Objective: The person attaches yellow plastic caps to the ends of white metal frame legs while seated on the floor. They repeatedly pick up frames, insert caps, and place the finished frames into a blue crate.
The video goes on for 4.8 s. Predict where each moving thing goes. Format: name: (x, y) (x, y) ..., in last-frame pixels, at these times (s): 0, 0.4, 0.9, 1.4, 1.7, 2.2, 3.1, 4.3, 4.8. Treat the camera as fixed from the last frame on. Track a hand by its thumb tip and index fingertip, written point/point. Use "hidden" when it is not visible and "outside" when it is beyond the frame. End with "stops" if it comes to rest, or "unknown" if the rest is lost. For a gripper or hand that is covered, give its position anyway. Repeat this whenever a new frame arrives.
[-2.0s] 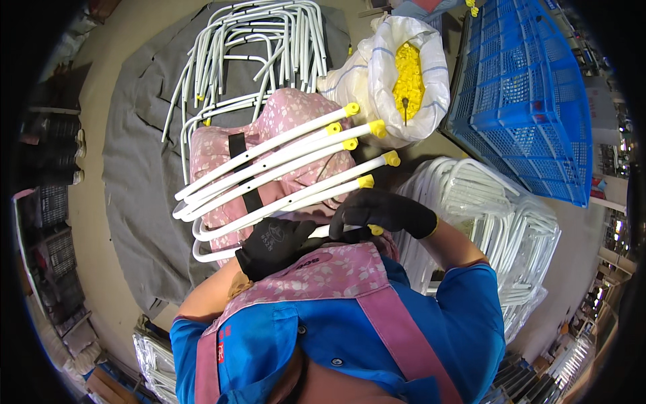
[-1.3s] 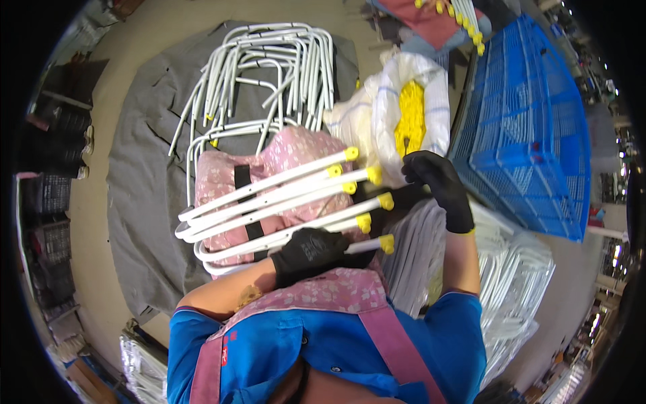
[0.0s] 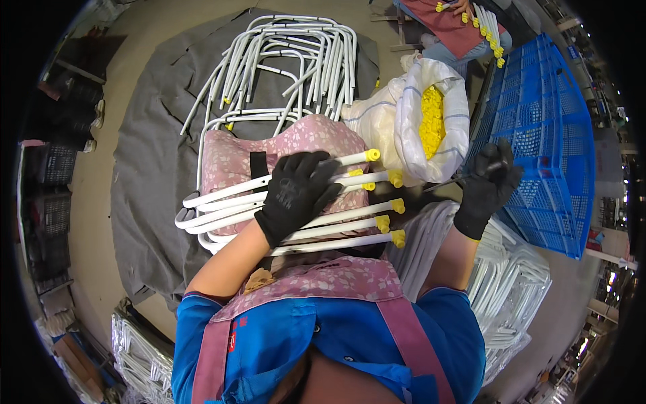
screwdriver: (476, 174) (420, 163) (408, 164) (419, 152) (426, 156) (424, 160) (405, 158) (406, 177) (416, 182)
left hand: (333, 186)/(334, 161) (350, 177)/(337, 164) (348, 172)/(343, 163) (359, 168)/(349, 162) (358, 168)/(347, 164) (348, 174)/(348, 161) (358, 168)/(346, 164) (354, 171)/(346, 171) (350, 170)/(345, 164)
right hand: (516, 170)/(500, 144) (500, 180)/(471, 199) (473, 166)/(464, 190) (469, 121)/(460, 141) (491, 128)/(475, 144) (499, 153)/(504, 156) (448, 119)/(440, 142) (449, 168)/(425, 178) (442, 161)/(433, 168)

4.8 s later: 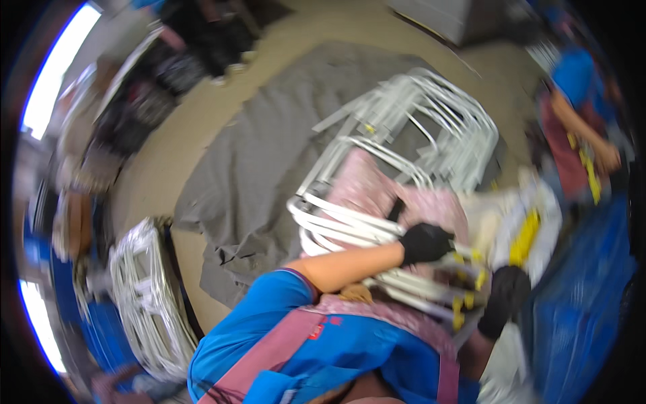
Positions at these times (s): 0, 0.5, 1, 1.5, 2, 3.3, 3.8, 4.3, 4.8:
screwdriver: (503, 285) (515, 295) (484, 279) (486, 270) hidden (479, 279) (480, 300) (479, 281) (477, 285)
bunch of white tube frames with yellow caps: (368, 247) (368, 247) (380, 258) (381, 258) (385, 260) (387, 267) (384, 262) (393, 267) (395, 268)
white tube frame with yellow cap: (384, 224) (399, 225) (396, 220) (395, 217) (396, 220) (398, 223) stops
left hand: (450, 250)/(448, 243) (450, 253)/(456, 247) (430, 257)/(451, 248) (438, 253)/(445, 242) (444, 254)/(446, 242) (449, 258)/(449, 247) (440, 274)/(451, 260) (440, 271)/(452, 264) (447, 263)/(452, 258)
right hand: (521, 279)/(512, 281) (546, 346)/(526, 342) (515, 292)/(493, 313) (511, 293)/(490, 310) (506, 247)/(490, 268) (488, 300)/(481, 310) (496, 326)/(478, 340) (503, 275)/(487, 289) (489, 303)/(473, 310)

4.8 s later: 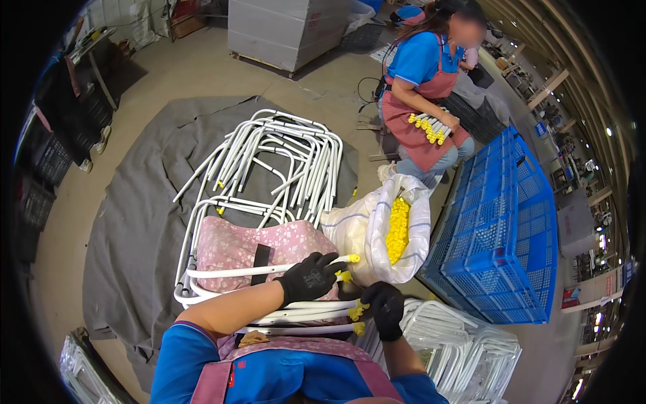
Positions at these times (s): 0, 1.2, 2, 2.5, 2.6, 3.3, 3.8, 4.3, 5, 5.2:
screwdriver: (363, 289) (385, 312) (391, 318) (365, 313) (365, 309) (370, 305) (374, 301) (376, 296) (454, 322) (422, 320)
bunch of white tube frames with yellow caps: (288, 305) (268, 297) (268, 299) (269, 299) (268, 299) (270, 307) (273, 302) (277, 297) (281, 296) (285, 297)
left hand: (329, 282)/(333, 276) (324, 294)/(330, 281) (327, 293)/(327, 283) (329, 291)/(331, 276) (330, 287)/(330, 275) (330, 304)/(332, 290) (327, 302)/(332, 289) (326, 299)/(330, 288) (323, 298)/(327, 286) (320, 298)/(325, 286)
right hand: (383, 298)/(374, 309) (412, 342)/(401, 349) (420, 328)/(403, 330) (360, 335)/(364, 319) (361, 331)/(366, 316) (372, 276)/(371, 269) (397, 305)/(390, 294) (389, 307)/(384, 296) (478, 348)/(476, 330) (448, 341)/(442, 322)

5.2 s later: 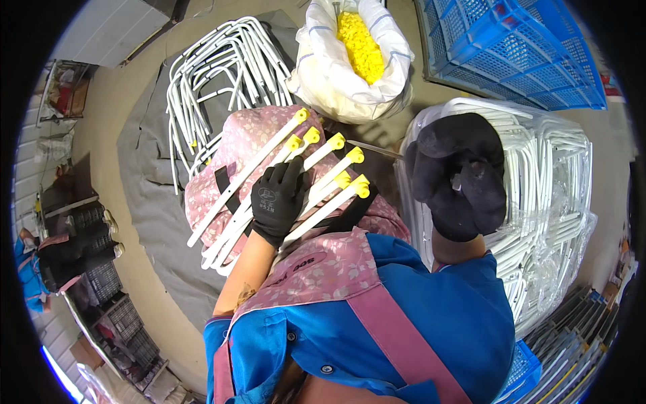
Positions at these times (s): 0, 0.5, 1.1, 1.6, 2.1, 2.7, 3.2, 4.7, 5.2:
screwdriver: (389, 153) (347, 150) (350, 163) (369, 161) (365, 162) (360, 163) (365, 162) (373, 151) (378, 146)
left hand: (306, 176)/(301, 159) (307, 178)/(302, 158) (327, 191)/(323, 170) (330, 176)/(323, 162) (333, 175)/(326, 163) (328, 170)/(323, 163) (327, 170)/(323, 163) (333, 172)/(330, 159) (335, 172)/(333, 161)
right hand: (469, 176)/(433, 140) (367, 178)/(351, 172) (407, 174)/(371, 166) (427, 180)/(404, 175) (429, 184)/(404, 177) (403, 190)/(386, 191) (417, 188)/(396, 188) (391, 169)/(397, 166) (386, 159)/(385, 162)

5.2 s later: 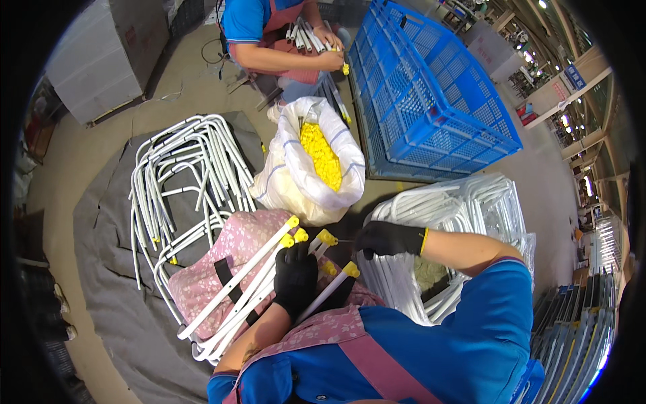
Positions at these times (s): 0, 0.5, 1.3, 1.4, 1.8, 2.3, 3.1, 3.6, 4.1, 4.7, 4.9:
screwdriver: (349, 241) (348, 246) (383, 253) (375, 264) (361, 269) (362, 267) (360, 267) (359, 267) (351, 258) (364, 255) (369, 254)
left hand: (315, 267)/(311, 258) (319, 267)/(317, 254) (324, 269)/(324, 258) (327, 272)/(324, 260) (325, 265)/(319, 257) (326, 266)/(320, 257) (328, 268)/(320, 242) (323, 264)/(318, 257) (298, 254)/(297, 238) (312, 273)/(311, 255) (311, 271)/(308, 254)
right hand: (358, 250)/(355, 253) (355, 255)/(346, 255) (421, 266)/(400, 255) (412, 274)/(392, 265) (396, 280)/(379, 270) (395, 282)/(380, 272) (326, 269)/(320, 259) (370, 274)/(372, 270) (365, 265)/(361, 260) (356, 258)/(350, 252) (352, 255)/(348, 249)

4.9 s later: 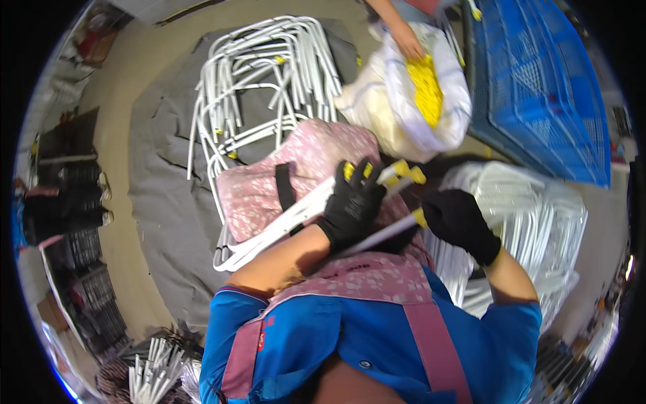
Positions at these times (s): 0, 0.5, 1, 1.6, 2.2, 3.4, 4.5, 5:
screwdriver: (447, 218) (464, 222) (459, 259) (458, 255) (452, 251) (436, 228) (453, 111) hidden
bunch of white tube frames with yellow caps: (308, 217) (310, 213) (308, 215) (308, 215) (308, 215) (308, 215) (294, 224) (270, 245)
white tube frame with yellow cap: (361, 245) (361, 245) (361, 246) (363, 236) (364, 234) (361, 230) hidden hidden
left hand: (377, 207)/(381, 187) (385, 197)/(380, 182) (399, 234)/(398, 222) (392, 230)/(388, 221) (393, 227)/(395, 216) (391, 225)/(388, 213) (406, 225)/(397, 217) (267, 201)/(280, 172)
right hand: (428, 209)/(426, 201) (481, 249)/(475, 238) (482, 282)/(478, 272) (480, 282)/(476, 271) (474, 274)/(468, 265) (433, 235)/(444, 237) (464, 126)/(460, 116) (330, 200)/(315, 178)

